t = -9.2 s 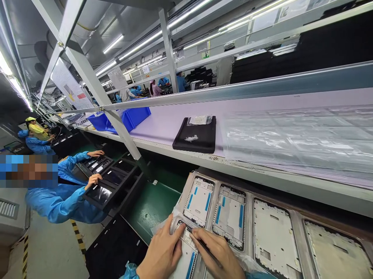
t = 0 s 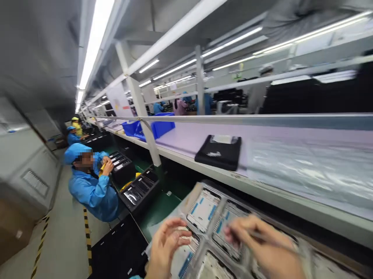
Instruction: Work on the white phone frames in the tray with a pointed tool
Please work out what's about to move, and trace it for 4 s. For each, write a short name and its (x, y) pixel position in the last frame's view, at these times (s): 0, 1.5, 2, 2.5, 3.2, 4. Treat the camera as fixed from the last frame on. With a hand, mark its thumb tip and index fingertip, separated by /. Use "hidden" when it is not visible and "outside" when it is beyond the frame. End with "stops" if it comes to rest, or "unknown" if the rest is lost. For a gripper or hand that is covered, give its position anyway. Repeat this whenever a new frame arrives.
metal tweezers: (265, 239) (254, 231) outside outside outside outside
right hand: (230, 225)/(232, 236) (230, 222)/(235, 229) (227, 261)/(237, 272) (226, 271)/outside outside outside

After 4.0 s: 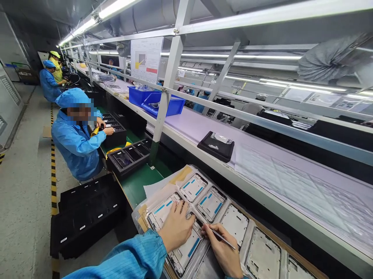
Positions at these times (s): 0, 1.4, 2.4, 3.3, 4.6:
right hand: (204, 225)/(204, 230) (204, 226)/(203, 229) (201, 231)/(201, 233) (204, 227)/(202, 232) (205, 233)/(204, 236)

